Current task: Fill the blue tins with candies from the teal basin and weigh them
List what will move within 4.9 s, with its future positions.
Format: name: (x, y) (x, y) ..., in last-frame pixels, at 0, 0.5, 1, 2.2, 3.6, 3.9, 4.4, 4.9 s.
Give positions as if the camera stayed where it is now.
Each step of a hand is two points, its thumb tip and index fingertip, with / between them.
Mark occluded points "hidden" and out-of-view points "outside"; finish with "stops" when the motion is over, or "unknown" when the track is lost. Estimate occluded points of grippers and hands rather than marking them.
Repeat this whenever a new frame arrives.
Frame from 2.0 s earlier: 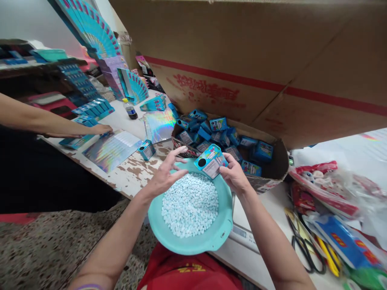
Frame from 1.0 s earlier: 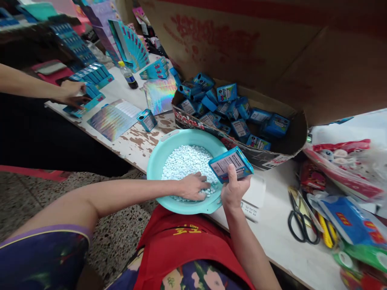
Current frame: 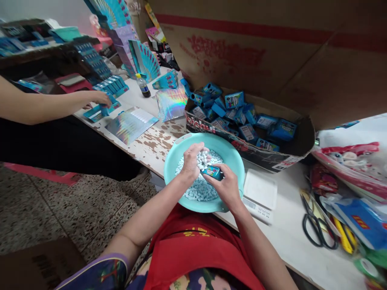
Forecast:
blue candy tin: (212, 172) (212, 169) (212, 172) (222, 168) (212, 169) (213, 170) (216, 169) (220, 166)
left hand: (205, 142)/(203, 149) (208, 142)/(204, 146) (207, 144)/(205, 153) (211, 198)/(205, 185) (208, 141)/(206, 148) (212, 140)/(211, 147) (216, 141)/(215, 147) (222, 150)/(221, 146)
right hand: (205, 173)/(210, 166) (205, 173)/(210, 165) (206, 173)/(210, 166) (219, 170)/(224, 162) (207, 173)/(212, 164) (208, 172)/(213, 165) (212, 172)/(217, 162) (213, 168)/(218, 160)

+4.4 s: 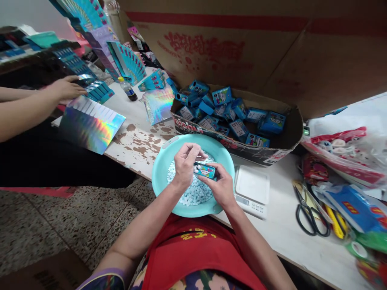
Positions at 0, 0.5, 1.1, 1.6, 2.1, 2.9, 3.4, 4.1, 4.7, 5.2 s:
blue candy tin: (204, 171) (208, 167) (213, 169) (261, 177) (260, 176) (260, 176) (230, 173) (216, 169) (145, 133) (146, 133)
left hand: (198, 144)/(199, 150) (207, 152)/(206, 148) (206, 165)/(203, 143) (198, 198)/(196, 177) (200, 184)/(196, 185) (206, 175)/(201, 176) (231, 167)/(230, 164) (207, 169)/(207, 169) (143, 129)/(142, 134) (184, 176)/(189, 167)
right hand: (199, 175)/(205, 164) (201, 171)/(205, 162) (212, 174)/(217, 163) (261, 178)/(269, 172) (298, 203)/(307, 201) (258, 180)/(265, 175) (227, 180)/(231, 169) (213, 176)/(216, 167) (245, 114)/(247, 104) (236, 102)/(239, 102)

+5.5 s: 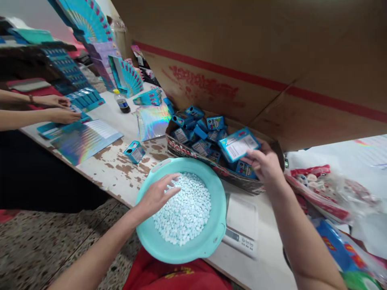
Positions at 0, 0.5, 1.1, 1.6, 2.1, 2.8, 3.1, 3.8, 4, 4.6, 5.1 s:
blue candy tin: (239, 145) (207, 188) (218, 214) (222, 214) (199, 204) (190, 208) (193, 207) (204, 202) (203, 202) (192, 210) (193, 211)
left hand: (180, 187)/(182, 176) (201, 199)/(199, 177) (189, 208)/(186, 194) (189, 238)/(191, 229) (185, 191)/(181, 194) (185, 182)/(183, 179) (189, 185)/(190, 183) (194, 236)/(187, 216) (188, 232)/(191, 222) (184, 183)/(181, 183) (188, 182)/(184, 186)
right hand: (247, 148)/(251, 138) (215, 206)/(225, 182) (225, 213)/(226, 207) (225, 212)/(229, 208) (194, 209)/(199, 197) (182, 214)/(187, 200) (185, 213)/(192, 199) (198, 208)/(203, 196) (198, 207)/(205, 196) (186, 217)/(191, 204) (186, 217)/(191, 203)

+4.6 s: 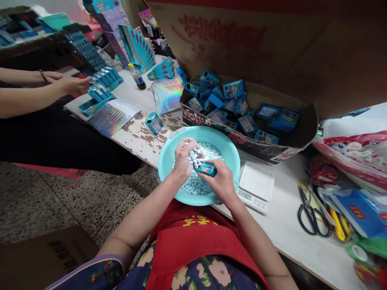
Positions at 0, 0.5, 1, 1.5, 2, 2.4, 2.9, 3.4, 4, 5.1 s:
blue candy tin: (206, 168) (206, 169) (208, 167) (207, 168) (209, 165) (268, 172) (266, 176) (266, 176) (268, 176) (215, 165)
left hand: (197, 141)/(194, 142) (201, 140)/(198, 144) (204, 138)/(201, 146) (204, 135)/(201, 144) (203, 141)/(204, 147) (205, 178)/(208, 170) (201, 189)/(204, 183) (199, 158)/(199, 159) (206, 166)/(203, 168) (213, 133)/(214, 146)
right hand: (200, 172)/(204, 162) (200, 171)/(204, 161) (202, 169)/(206, 160) (203, 170)/(208, 161) (203, 169)/(209, 159) (262, 174)/(274, 166) (299, 192)/(312, 188) (304, 209)/(310, 206) (262, 179)/(276, 169) (211, 171)/(216, 164)

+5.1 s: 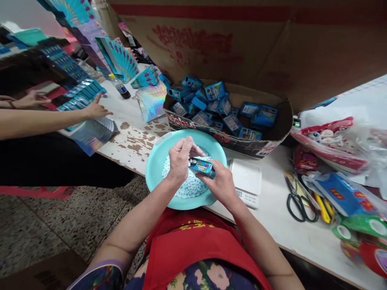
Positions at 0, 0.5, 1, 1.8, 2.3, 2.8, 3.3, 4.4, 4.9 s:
blue candy tin: (201, 167) (205, 168) (255, 174) (253, 173) (253, 173) (252, 170) (205, 162) (139, 127) (141, 126)
blue candy tin: (250, 135) (250, 135) (250, 135) (250, 135) (250, 135) (250, 135) (250, 135) (245, 133) (256, 119)
left hand: (191, 136)/(195, 149) (193, 134)/(202, 144) (190, 155)/(188, 159) (198, 174)/(196, 175) (196, 176)/(193, 177) (196, 168)/(197, 170) (189, 148)/(195, 155) (145, 127)/(138, 129) (194, 159)/(194, 152)
right hand: (198, 173)/(202, 166) (200, 175)/(204, 167) (250, 176)/(255, 170) (288, 194)/(291, 191) (276, 187)/(276, 183) (251, 176)/(258, 168) (216, 166)/(208, 155) (245, 117)/(248, 121) (254, 122)/(258, 114)

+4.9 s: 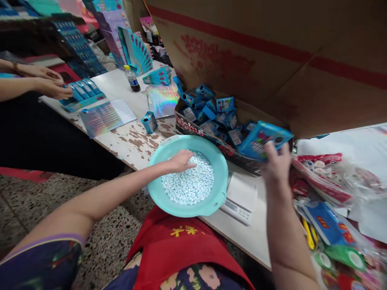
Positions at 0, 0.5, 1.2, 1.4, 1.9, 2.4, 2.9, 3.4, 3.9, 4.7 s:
blue candy tin: (264, 141) (215, 167) (248, 164) (227, 171) (197, 176) (197, 178) (196, 177) (196, 178) (197, 178) (206, 173)
left hand: (196, 167)/(197, 160) (195, 202)/(196, 197) (191, 167)/(190, 171) (183, 159)/(184, 165) (184, 147)/(183, 154) (194, 152)/(190, 156) (195, 153)/(192, 158) (197, 155)/(196, 160) (198, 157)/(196, 164) (193, 204)/(195, 194)
right hand: (263, 144)/(267, 136) (214, 170)/(222, 165) (272, 166)/(252, 150) (247, 161)/(224, 155) (192, 182)/(198, 173) (190, 181)/(196, 174) (189, 182)/(195, 173) (189, 181)/(196, 173) (192, 180)/(196, 172) (201, 176)/(209, 169)

